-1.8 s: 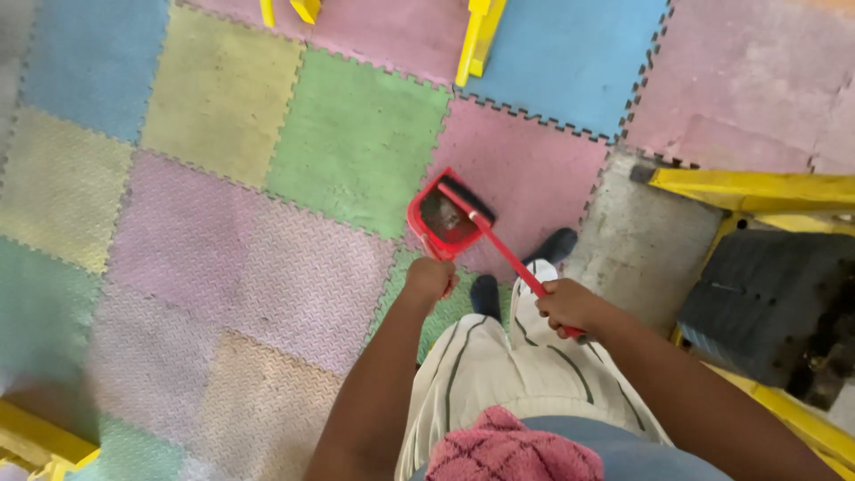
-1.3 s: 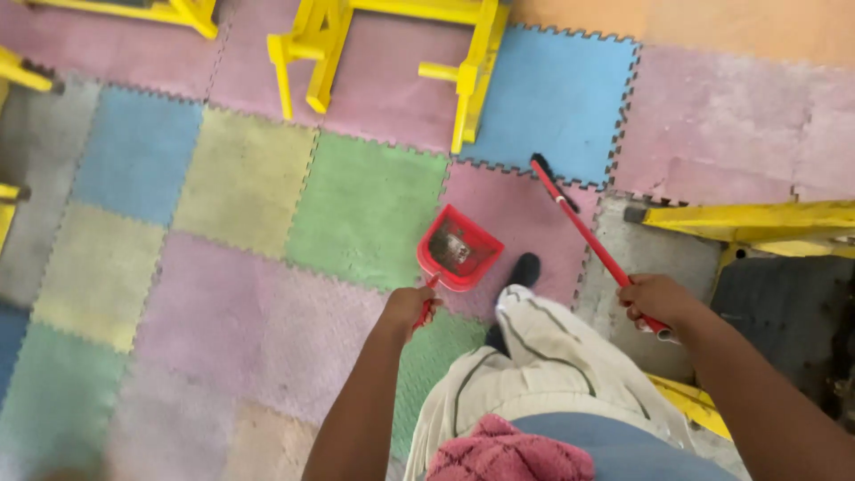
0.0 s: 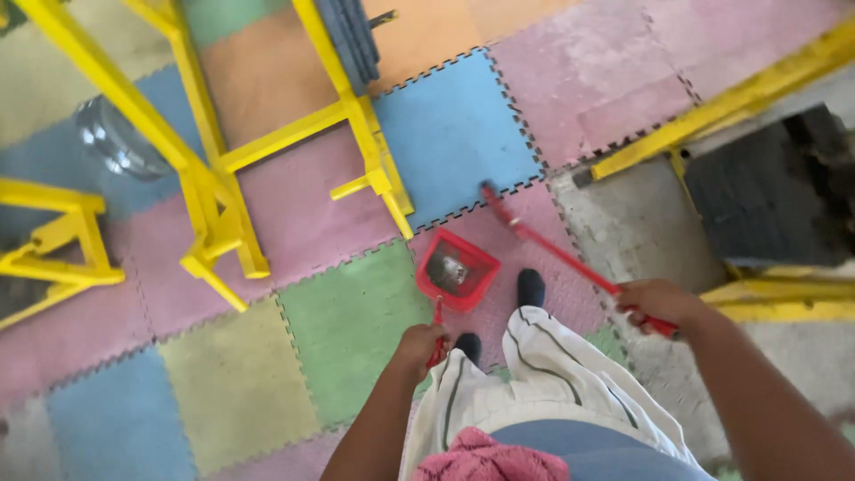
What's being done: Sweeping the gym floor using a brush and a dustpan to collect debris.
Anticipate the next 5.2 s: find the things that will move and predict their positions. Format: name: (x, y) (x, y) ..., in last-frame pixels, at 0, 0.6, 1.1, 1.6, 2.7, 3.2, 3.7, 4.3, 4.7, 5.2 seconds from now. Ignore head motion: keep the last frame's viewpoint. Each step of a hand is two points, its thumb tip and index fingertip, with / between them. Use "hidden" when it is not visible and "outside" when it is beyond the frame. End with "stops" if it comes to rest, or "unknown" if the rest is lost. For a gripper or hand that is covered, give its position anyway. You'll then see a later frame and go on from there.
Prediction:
red long-handled dustpan: (454, 271) (470, 292) (472, 294) (474, 289) (478, 302) (519, 343) (531, 353) (505, 370) (461, 386) (444, 374)
red brush with black bristles: (541, 240) (566, 311) (583, 307) (539, 293) (518, 334) (672, 437) (562, 425) outside (634, 470) (485, 429)
left hand: (445, 329)/(446, 336) (457, 330)/(456, 337) (459, 324)/(460, 330) (453, 323)/(453, 331) (451, 327)/(450, 335) (469, 369)/(466, 376) (501, 390)/(497, 396) (441, 395)/(442, 400) (410, 398)/(407, 406) (403, 405)/(399, 412)
right hand: (619, 298)/(609, 292) (564, 399)/(568, 395) (625, 401)/(619, 391) (546, 374)/(547, 372) (526, 420)/(526, 416) outside outside outside outside outside

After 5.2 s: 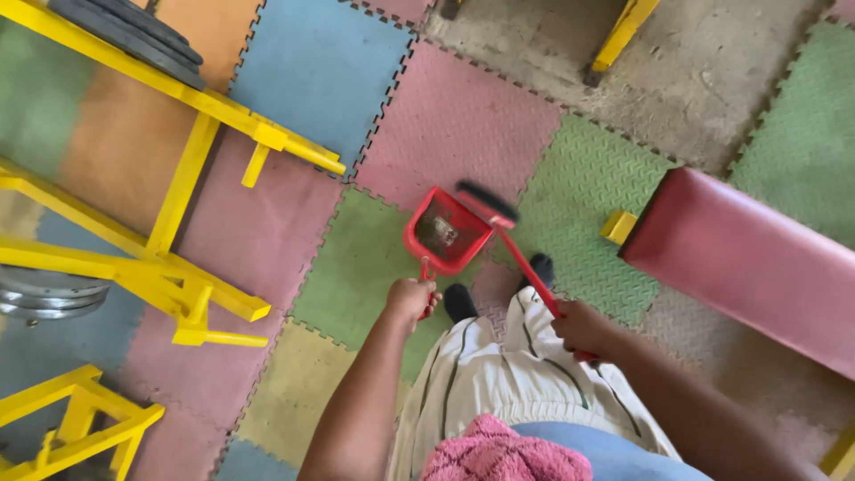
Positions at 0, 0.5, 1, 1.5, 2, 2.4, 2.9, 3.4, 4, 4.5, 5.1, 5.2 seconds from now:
red long-handled dustpan: (446, 234) (424, 250) (390, 263) (366, 253) (345, 225) (343, 218) (335, 216) (341, 217) (329, 224) (309, 257) (277, 297) (275, 300)
red brush with black bristles: (512, 244) (571, 190) (455, 265) (515, 162) (451, 175) (399, 180) (413, 143) (394, 140) (394, 198) (404, 132) (336, 278) (317, 280)
left hand: (433, 285)/(435, 292) (402, 304)/(406, 310) (386, 306)/(390, 313) (357, 296)/(362, 302) (358, 263)/(360, 270) (352, 255)/(355, 263) (356, 254)/(360, 262) (359, 263)/(362, 268) (354, 270)/(358, 278) (315, 315)/(321, 317) (303, 327)/(306, 334) (300, 333)/(303, 339)
right hand: (553, 327)/(551, 323) (608, 256)/(609, 257) (531, 319)/(523, 309) (571, 208)/(570, 207) (521, 242)/(520, 238) (488, 194)/(482, 190) (475, 197)/(478, 193) (494, 145)/(484, 141) (463, 226)/(466, 224) (464, 154)/(467, 157) (399, 296)/(402, 290) (380, 292)/(385, 289)

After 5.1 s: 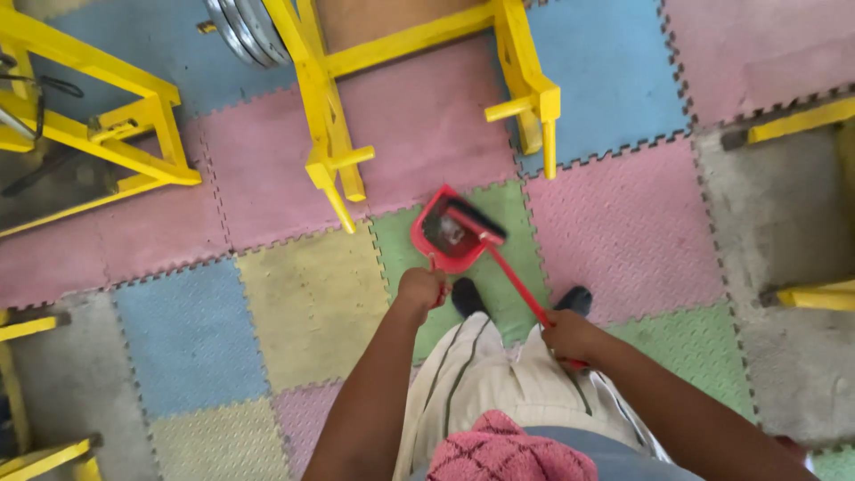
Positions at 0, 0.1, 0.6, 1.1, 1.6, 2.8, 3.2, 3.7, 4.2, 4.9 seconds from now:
red long-handled dustpan: (449, 232) (447, 234) (413, 222) (400, 213) (392, 195) (377, 149) (371, 153) (352, 144) (338, 144) (374, 171)
red brush with black bristles: (502, 263) (501, 257) (515, 173) (469, 210) (467, 145) (417, 129) (416, 90) (429, 83) (376, 89) (387, 134)
left hand: (445, 274)/(444, 283) (438, 276)/(438, 285) (410, 270)/(413, 278) (408, 260)/(409, 267) (396, 239)/(400, 244) (381, 192)/(388, 197) (386, 193)/(390, 197) (361, 195)/(370, 198) (361, 200)/(371, 204) (398, 223)/(406, 225)
right hand: (548, 332)/(548, 327) (554, 324)/(552, 322) (555, 244)/(558, 247) (531, 264)/(524, 262) (514, 216)/(511, 214) (489, 152)/(488, 152) (480, 148)/(483, 148) (438, 163)/(440, 161) (411, 178)/(414, 174) (467, 142)/(461, 143)

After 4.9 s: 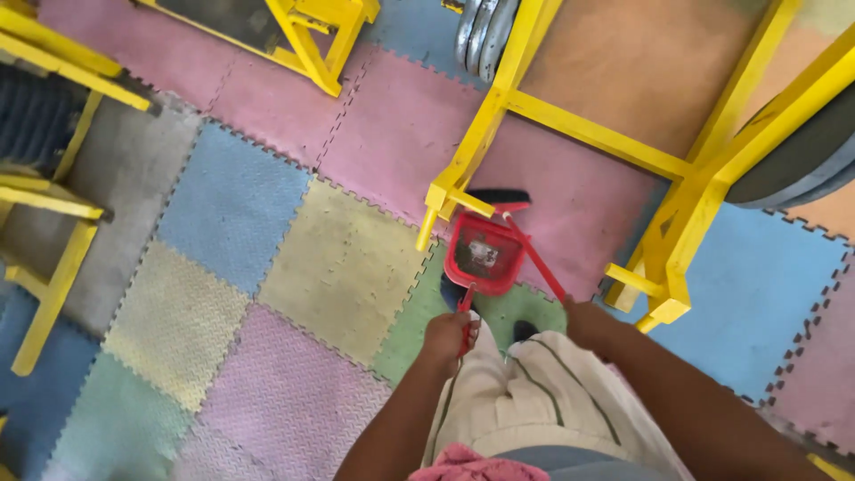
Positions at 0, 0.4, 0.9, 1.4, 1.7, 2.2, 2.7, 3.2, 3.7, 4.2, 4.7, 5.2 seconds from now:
red long-handled dustpan: (484, 255) (476, 294) (447, 305) (449, 312) (444, 322) (429, 325) (419, 337) (412, 343) (406, 338) (401, 342) (415, 338) (419, 336)
red brush with black bristles: (520, 235) (586, 228) (509, 260) (506, 309) (580, 258) (485, 328) (547, 317) (467, 363) (551, 308) (449, 345) (546, 317) (490, 337)
left hand: (468, 313)/(472, 321) (448, 350)/(455, 356) (442, 353)/(446, 359) (438, 351)/(441, 360) (419, 365)/(423, 377) (419, 362)/(419, 375) (405, 375)/(403, 387) (403, 377)/(400, 387) (389, 377)/(390, 388) (385, 382)/(388, 394) (402, 387)/(400, 400) (410, 375)/(406, 390)
right hand: (579, 305)/(572, 297) (625, 306)/(628, 307) (570, 339)/(572, 336) (603, 372)/(600, 372) (623, 332)/(629, 337) (543, 407)/(543, 399) (576, 410)/(581, 411) (521, 449)/(520, 438) (554, 383)/(565, 393) (501, 432)/(498, 422) (547, 405)/(552, 406) (543, 430)/(543, 416)

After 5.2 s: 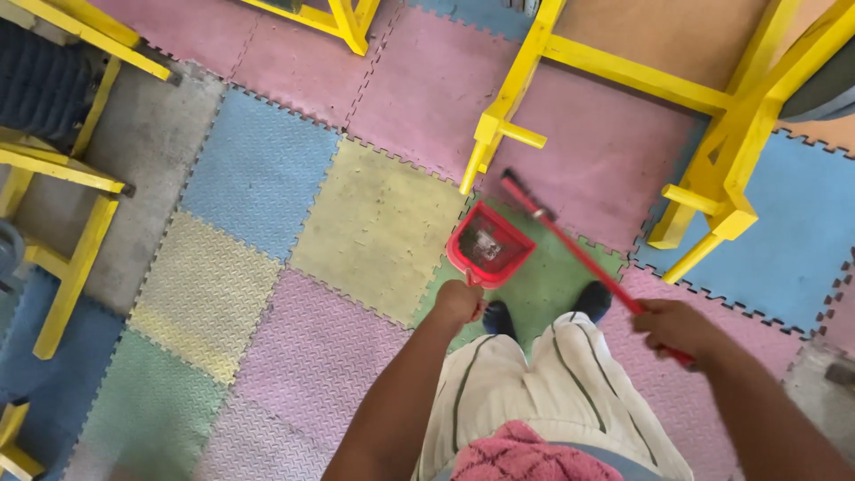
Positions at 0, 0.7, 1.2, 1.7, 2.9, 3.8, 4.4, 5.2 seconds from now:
red long-handled dustpan: (489, 246) (496, 251) (512, 273) (524, 310) (494, 303) (468, 295) (470, 301) (558, 405)
red brush with black bristles: (565, 239) (539, 272) (643, 327) (693, 366) (619, 328) (600, 338) (512, 341) outside
left hand: (481, 287)/(479, 301) (489, 296)/(489, 306) (485, 325)/(486, 331) (488, 341)/(493, 342) (455, 323)/(460, 324) (445, 328)/(442, 337) (451, 342)/(446, 352) (509, 427)/(500, 436)
right hand: (632, 320)/(627, 311) (576, 352)/(576, 353) (687, 421)/(681, 414) (720, 434)/(721, 450) (616, 419)/(615, 413) (608, 434)/(606, 434) (527, 425)/(524, 417) outside

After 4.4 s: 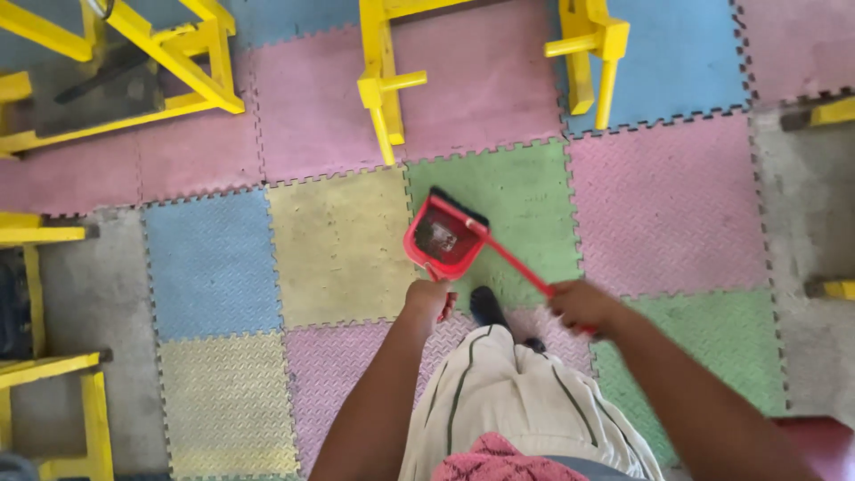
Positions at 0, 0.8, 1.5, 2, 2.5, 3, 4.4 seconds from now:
red long-handled dustpan: (444, 238) (567, 272) (572, 276) (564, 281) (534, 289) (471, 306) (458, 288)
red brush with black bristles: (498, 247) (670, 320) (725, 312) (601, 325) (692, 348) (510, 351) (528, 333)
left hand: (450, 284)/(451, 295) (540, 319)/(536, 331) (552, 327)/(551, 334) (548, 336)/(546, 345) (471, 330)/(465, 343) (442, 339)/(438, 347) (427, 318)/(421, 330)
right hand: (554, 308)/(549, 304) (661, 416)/(659, 411) (726, 398)/(721, 385) (634, 422)/(628, 417) (667, 422)/(667, 431) (509, 460)/(507, 444) (540, 430)/(541, 425)

